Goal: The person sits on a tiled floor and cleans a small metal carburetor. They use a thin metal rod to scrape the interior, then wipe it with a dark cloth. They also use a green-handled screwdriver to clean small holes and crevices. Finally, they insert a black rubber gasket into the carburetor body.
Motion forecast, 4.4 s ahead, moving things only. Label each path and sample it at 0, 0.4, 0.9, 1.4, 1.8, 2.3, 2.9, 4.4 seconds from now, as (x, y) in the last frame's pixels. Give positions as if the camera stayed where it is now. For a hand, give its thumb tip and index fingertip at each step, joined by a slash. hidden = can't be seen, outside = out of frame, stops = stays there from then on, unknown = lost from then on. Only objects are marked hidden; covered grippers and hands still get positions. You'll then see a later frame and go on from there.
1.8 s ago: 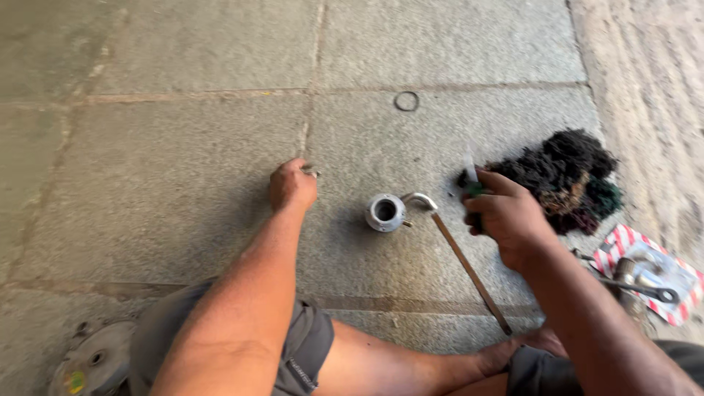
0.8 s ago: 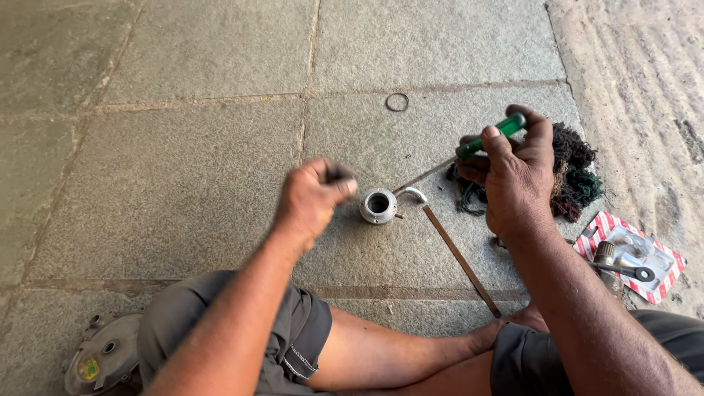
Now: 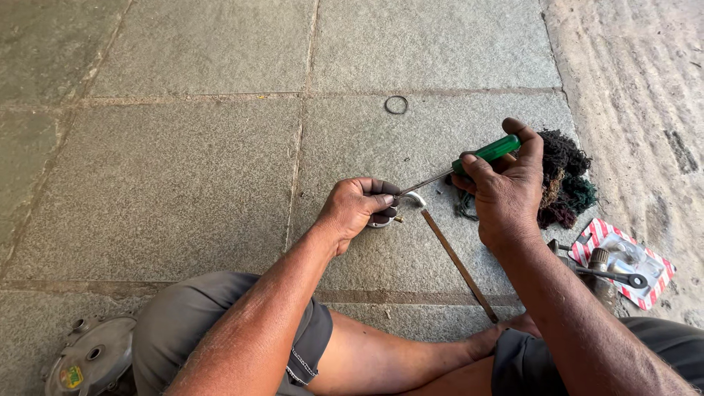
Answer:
green-handled screwdriver: (462, 166) (460, 167) (459, 167) (441, 167) (437, 173) (432, 182) (404, 179) (402, 180)
left hand: (390, 198)/(397, 195) (390, 198)/(396, 195) (388, 197)/(395, 192) (396, 206)/(399, 199) (391, 205)/(405, 197) (379, 208)/(404, 203) (376, 210)/(394, 200) (382, 217)/(390, 199)
right hand: (470, 160)/(506, 124) (468, 160)/(501, 126) (466, 158)/(499, 134) (435, 165)/(460, 125) (427, 177)/(446, 138) (424, 188)/(443, 155) (401, 186)/(393, 148) (394, 190)/(392, 138)

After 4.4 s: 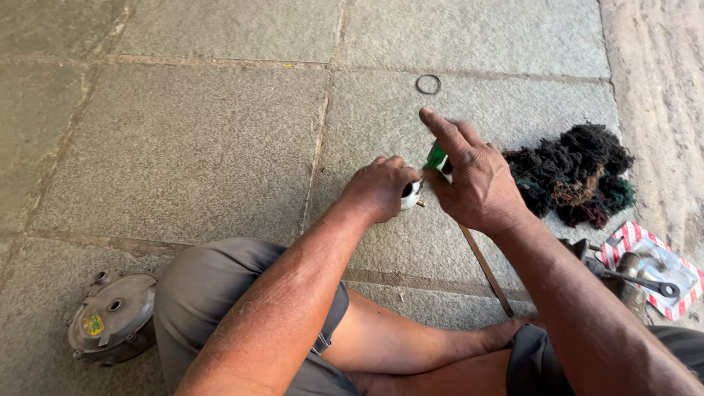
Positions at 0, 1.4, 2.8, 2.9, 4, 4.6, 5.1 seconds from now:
green-handled screwdriver: (432, 162) (432, 163) (500, 165) (488, 175) (473, 161) (467, 205) (498, 187)
left hand: (403, 199)/(413, 182) (385, 213)/(403, 162) (388, 215)/(398, 167) (388, 215)/(398, 168) (387, 212)/(396, 162) (442, 192)/(445, 191) (415, 172)/(415, 186)
right hand: (422, 172)/(427, 117) (428, 172)/(425, 123) (491, 170)/(490, 166) (479, 179)/(478, 173) (465, 161)/(465, 161) (444, 205)/(452, 196) (472, 184)/(478, 178)

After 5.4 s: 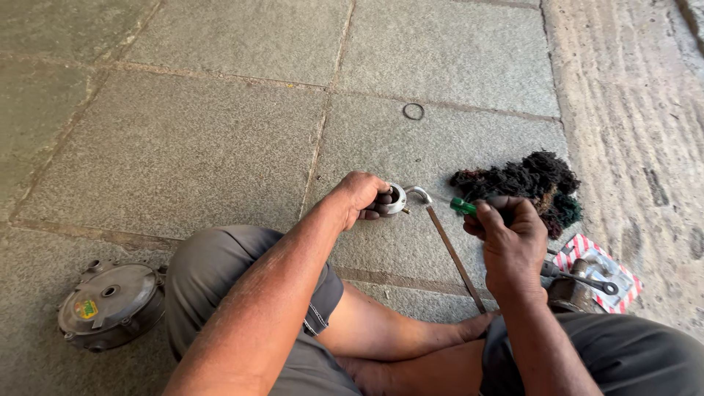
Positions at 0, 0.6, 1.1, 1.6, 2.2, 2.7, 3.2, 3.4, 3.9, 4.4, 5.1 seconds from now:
green-handled screwdriver: (460, 206) (442, 207) (438, 205) (440, 204) (394, 165) (386, 164) (394, 158) (388, 154) (389, 160) (381, 158) (388, 162)
left hand: (387, 185)/(391, 195) (378, 184)/(382, 194) (376, 183)/(380, 192) (379, 188)/(381, 194) (364, 186)/(362, 195) (362, 189)/(363, 199) (383, 178)/(380, 168) (389, 159)/(385, 157) (404, 176)/(391, 162) (383, 171)/(388, 161) (402, 178)/(391, 169)
right hand: (484, 200)/(487, 198) (463, 205)/(458, 202) (454, 209)/(453, 204) (457, 202)/(468, 186) (392, 159)/(398, 138) (391, 160)/(383, 130) (377, 157)/(387, 141) (379, 154)/(396, 149) (474, 231)/(486, 214) (437, 241)/(442, 223) (426, 224)/(431, 211)

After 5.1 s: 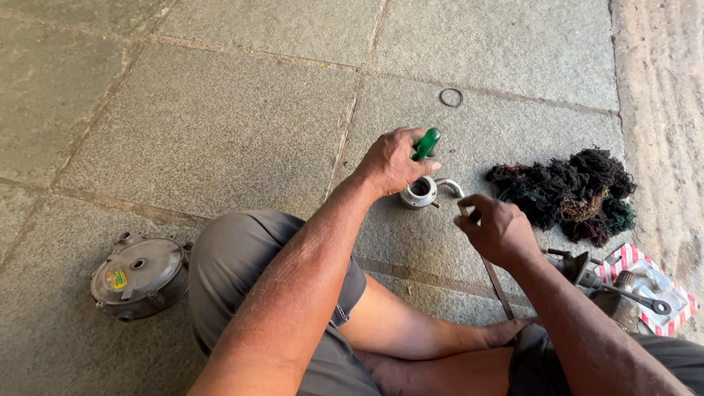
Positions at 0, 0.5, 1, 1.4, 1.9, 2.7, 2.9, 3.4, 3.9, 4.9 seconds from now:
green-handled screwdriver: (421, 150) (421, 156) (418, 148) (418, 152) (429, 154) (423, 155) (426, 156) (427, 153) (427, 157) (473, 126)
left hand: (435, 168)/(423, 157) (427, 182)/(422, 164) (418, 172)/(413, 160) (422, 174)/(417, 161) (419, 177)/(423, 157) (409, 180)/(416, 169) (418, 175)/(422, 166) (416, 180)/(426, 161) (417, 177)/(426, 159) (334, 169)/(328, 163)
right hand: (457, 218)/(463, 204) (423, 156)/(424, 136) (409, 157)/(425, 132) (415, 157)/(418, 126) (413, 164)/(425, 134) (415, 159)/(423, 132) (414, 164)/(426, 132) (417, 161)/(431, 138) (417, 167)/(424, 134) (476, 112)/(495, 91)

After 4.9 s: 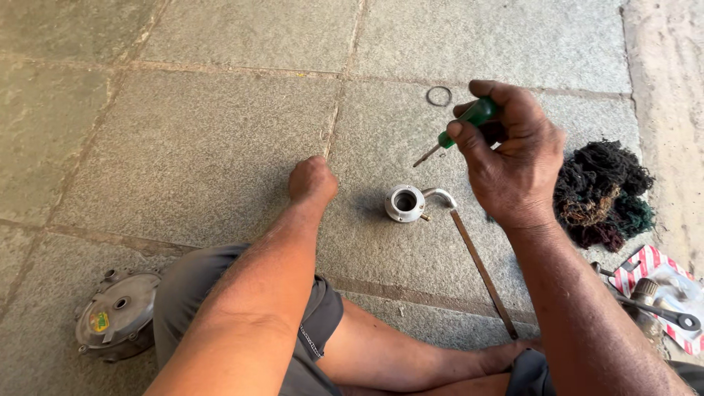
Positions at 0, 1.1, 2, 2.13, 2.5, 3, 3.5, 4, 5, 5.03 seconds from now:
green-handled screwdriver: (451, 134) (495, 135) (490, 138) (492, 140) (481, 136) (444, 155) (430, 162) (427, 154) (421, 150) (425, 148)
small metal screw: hidden (418, 163) (420, 166) (419, 165) (416, 163) (414, 185) hidden hidden hidden hidden
left hand: (327, 179)/(320, 173) (410, 164)/(415, 160) (413, 165)/(418, 161) (413, 165)/(418, 161) (412, 165)/(414, 160) (404, 185)/(415, 183) (397, 192)/(413, 185) (397, 202)/(412, 183) (434, 169)/(424, 160) (435, 168)/(425, 157)
right hand: (454, 119)/(471, 93) (525, 114)/(550, 90) (516, 116)/(542, 94) (517, 118)/(545, 101) (500, 131)/(537, 79) (446, 158)/(455, 113) (431, 167)/(428, 129) (421, 156)/(421, 120) (419, 154)/(424, 135) (419, 155)/(428, 135)

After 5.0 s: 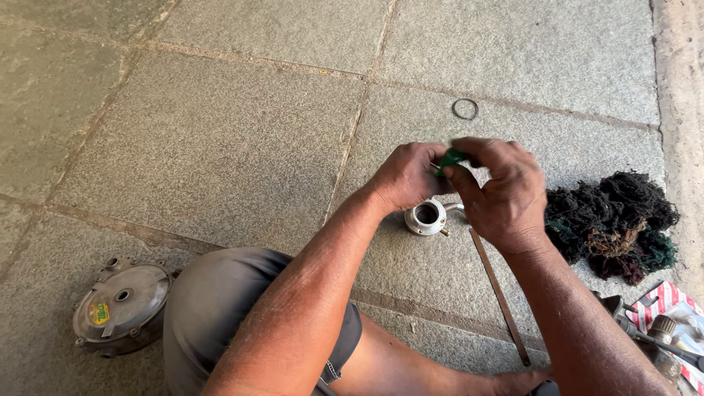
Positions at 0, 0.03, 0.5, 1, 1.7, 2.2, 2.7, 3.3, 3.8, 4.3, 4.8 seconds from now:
green-handled screwdriver: (447, 163) (451, 161) (455, 159) (459, 164) (461, 166) (463, 165) (478, 156) (550, 182) (489, 190) (472, 175) (469, 182)
small metal carburetor with curved pipe: (426, 217) (426, 217) (426, 217) (426, 217) (426, 217) (426, 217) (426, 218) (418, 204) (417, 214) (422, 218) (424, 215)
left hand: (457, 183)/(447, 173) (458, 182)/(448, 170) (460, 181)/(455, 169) (456, 182)/(457, 164) (459, 190)/(455, 179) (455, 189)/(453, 178) (433, 214)/(442, 176) (437, 229)/(406, 180) (403, 221)/(423, 181) (414, 240)/(407, 205) (454, 182)/(455, 187)
right hand: (447, 167)/(455, 149) (447, 168)/(459, 149) (452, 167)/(464, 148) (449, 172)/(468, 159) (453, 172)/(466, 151) (448, 174)/(473, 162) (491, 141)/(511, 140) (580, 138)/(580, 141) (484, 197)/(482, 192) (472, 176)/(474, 178) (462, 180)/(464, 180)

